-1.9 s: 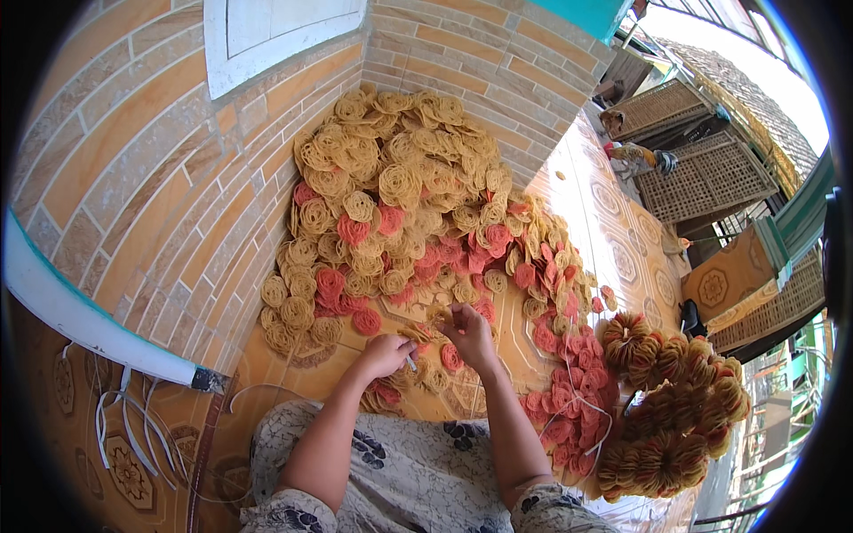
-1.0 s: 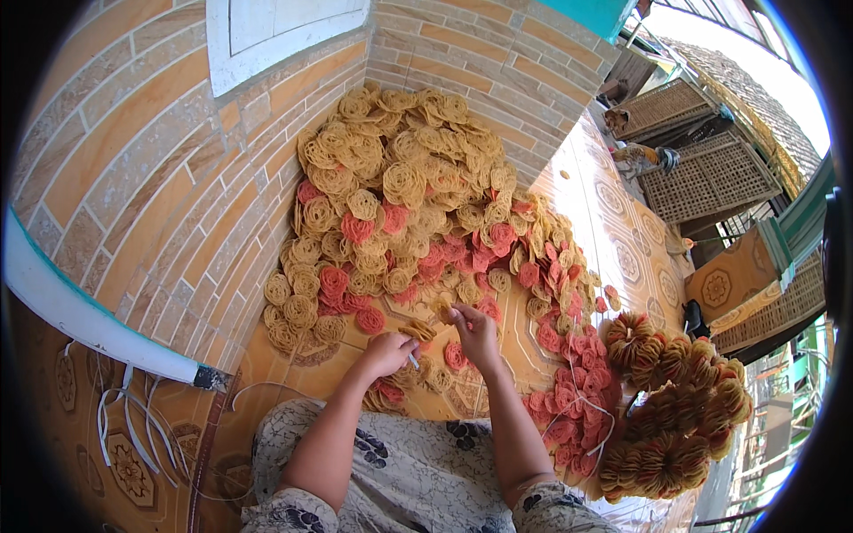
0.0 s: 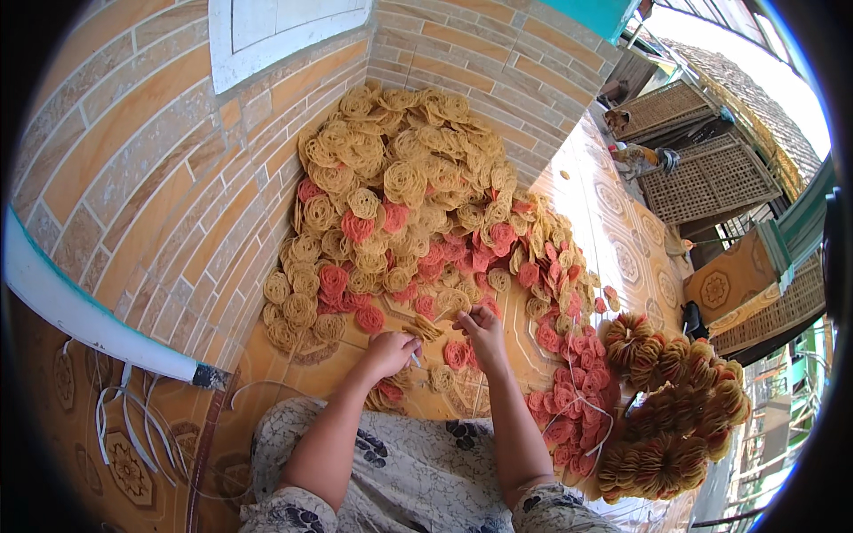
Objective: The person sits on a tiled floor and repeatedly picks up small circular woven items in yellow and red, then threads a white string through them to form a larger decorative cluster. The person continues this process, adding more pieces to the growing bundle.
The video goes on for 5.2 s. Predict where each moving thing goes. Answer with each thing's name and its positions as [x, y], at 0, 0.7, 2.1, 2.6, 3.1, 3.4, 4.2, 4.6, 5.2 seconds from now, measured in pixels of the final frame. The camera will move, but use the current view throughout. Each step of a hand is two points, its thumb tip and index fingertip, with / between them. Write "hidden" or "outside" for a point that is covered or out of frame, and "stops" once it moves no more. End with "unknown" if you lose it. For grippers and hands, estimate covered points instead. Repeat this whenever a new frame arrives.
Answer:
yellow woven disc: hidden hidden hidden hidden [456, 304] [440, 314] hidden hidden hidden
yellow woven disc: hidden hidden hidden hidden hidden hidden hidden [464, 289] [459, 311]
left hand: [420, 340]/[414, 355] [421, 342]/[415, 358] [425, 339]/[417, 353] [422, 343]/[416, 355] [426, 342]/[419, 354] [420, 340]/[417, 355] [421, 339]/[426, 341] [409, 325]/[417, 330] [424, 338]/[425, 341]
right hand: [459, 314]/[461, 312] [467, 318]/[470, 318] [455, 320]/[457, 319] [463, 315]/[465, 315] [471, 306]/[474, 307] [455, 314]/[459, 312] [448, 307]/[451, 312] [465, 290]/[477, 281] [470, 297]/[453, 302]

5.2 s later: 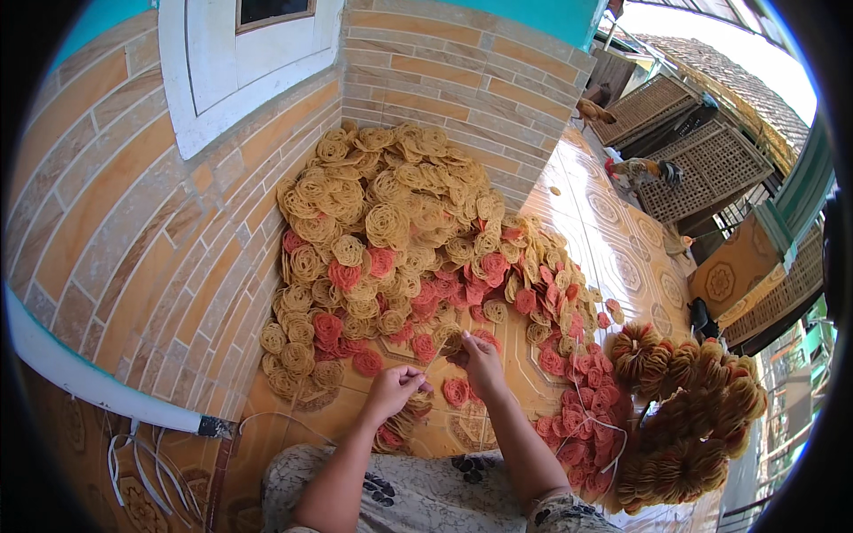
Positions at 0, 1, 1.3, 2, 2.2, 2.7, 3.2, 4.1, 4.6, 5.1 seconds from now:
red woven disc: [454, 392] [454, 391] [453, 351] [429, 379] [430, 377] [428, 376] hidden hidden hidden hidden
red woven disc: hidden [484, 344] [479, 345] [465, 347] [452, 349] [442, 351] [426, 375] hidden hidden hidden
left hand: [423, 377]/[425, 379] [386, 357]/[391, 358] [427, 386]/[429, 389] [424, 385]/[426, 387] [424, 385]/[426, 387] [424, 384]/[426, 384] [409, 360]/[413, 354] [436, 375]/[435, 364] [393, 356]/[401, 356] [413, 366]/[419, 365]
right hand: [466, 332]/[450, 338] [452, 389]/[454, 370] [462, 344]/[466, 339] [474, 345]/[479, 340] [463, 344]/[464, 344] [455, 348]/[450, 347] [428, 362]/[433, 361] [459, 336]/[464, 337] [395, 279]/[408, 251] [452, 332]/[453, 312]

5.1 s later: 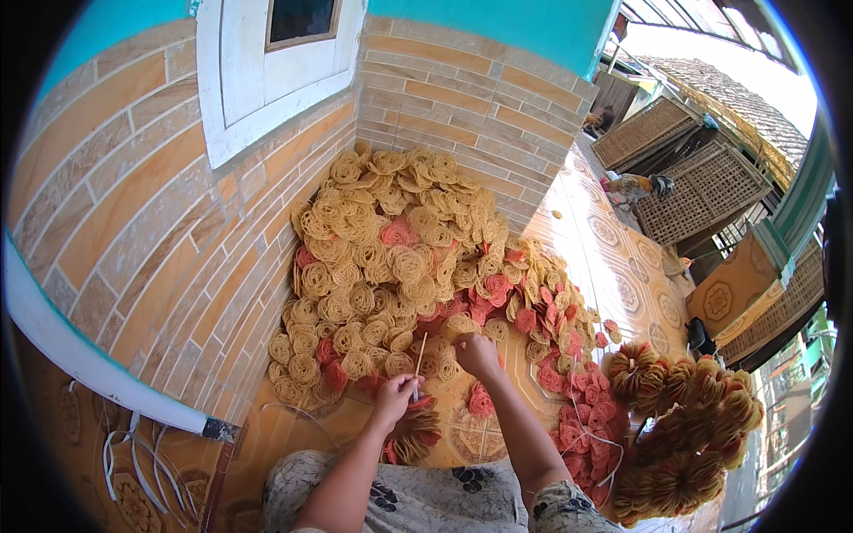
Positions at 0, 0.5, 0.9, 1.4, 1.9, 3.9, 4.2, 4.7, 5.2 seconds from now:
yellow woven disc: hidden hidden hidden hidden hidden [461, 365] [435, 362] [422, 361] hidden
left hand: [416, 380]/[421, 379] [414, 377]/[416, 376] [435, 398]/[438, 398] [435, 400]/[436, 401] [432, 398]/[433, 396] [425, 395]/[424, 395] [417, 388]/[417, 389] [412, 387]/[412, 386] [412, 385]/[412, 384]
right hand: [455, 349]/[456, 329] [448, 334]/[447, 311] [476, 370]/[476, 364] [475, 364]/[483, 351] [491, 353]/[474, 347] [463, 360]/[471, 361] [443, 370]/[445, 356] [439, 358]/[437, 349] [433, 364]/[437, 356]

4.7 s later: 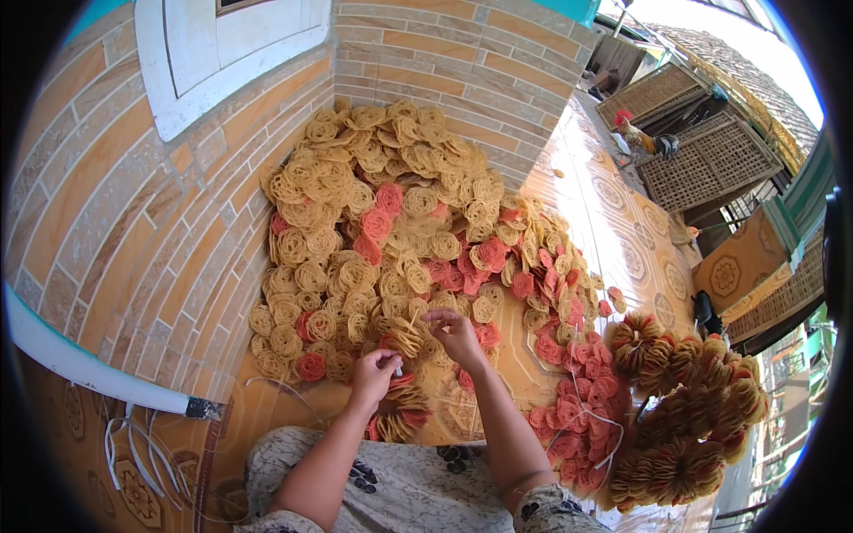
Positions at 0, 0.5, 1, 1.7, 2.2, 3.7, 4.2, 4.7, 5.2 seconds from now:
red woven disc: hidden hidden [461, 325] [449, 346] [446, 342] [449, 342] [445, 337] hidden hidden
red woven disc: hidden hidden [475, 361] [481, 331] [462, 324] [456, 338] [450, 334] hidden hidden
left hand: [400, 357]/[400, 356] [399, 356]/[399, 354] [417, 366]/[417, 365] [423, 368]/[420, 366] [421, 366]/[419, 365] [425, 366]/[421, 365] [422, 363]/[419, 360] [287, 376]/[274, 391] [269, 349]/[275, 354]
right hand: [428, 326]/[426, 316] [422, 332]/[426, 324] [467, 327]/[474, 322] [493, 335]/[505, 331] [473, 325]/[473, 325] [468, 327]/[472, 315] [467, 318]/[467, 309] [492, 341]/[495, 344] [505, 347]/[505, 350]

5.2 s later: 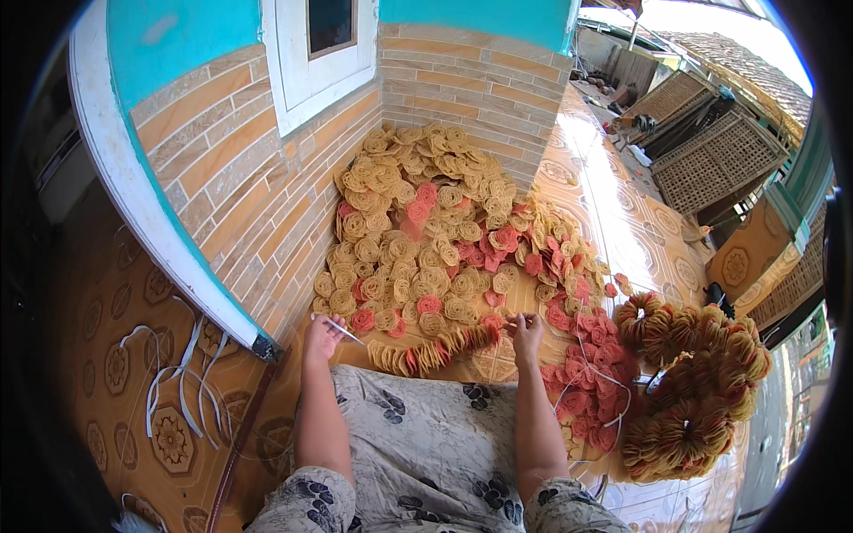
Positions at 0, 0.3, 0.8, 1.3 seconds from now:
white string with threaded yellow and red discs: [437, 352] [440, 345] [430, 349] [410, 359]
left hand: [325, 313]/[330, 317] [307, 324]/[313, 324] [409, 292]/[410, 279] [451, 330]/[449, 314]
right hand: [519, 313]/[520, 316] [525, 289]/[526, 293] [494, 265]/[497, 266] [460, 288]/[463, 288]

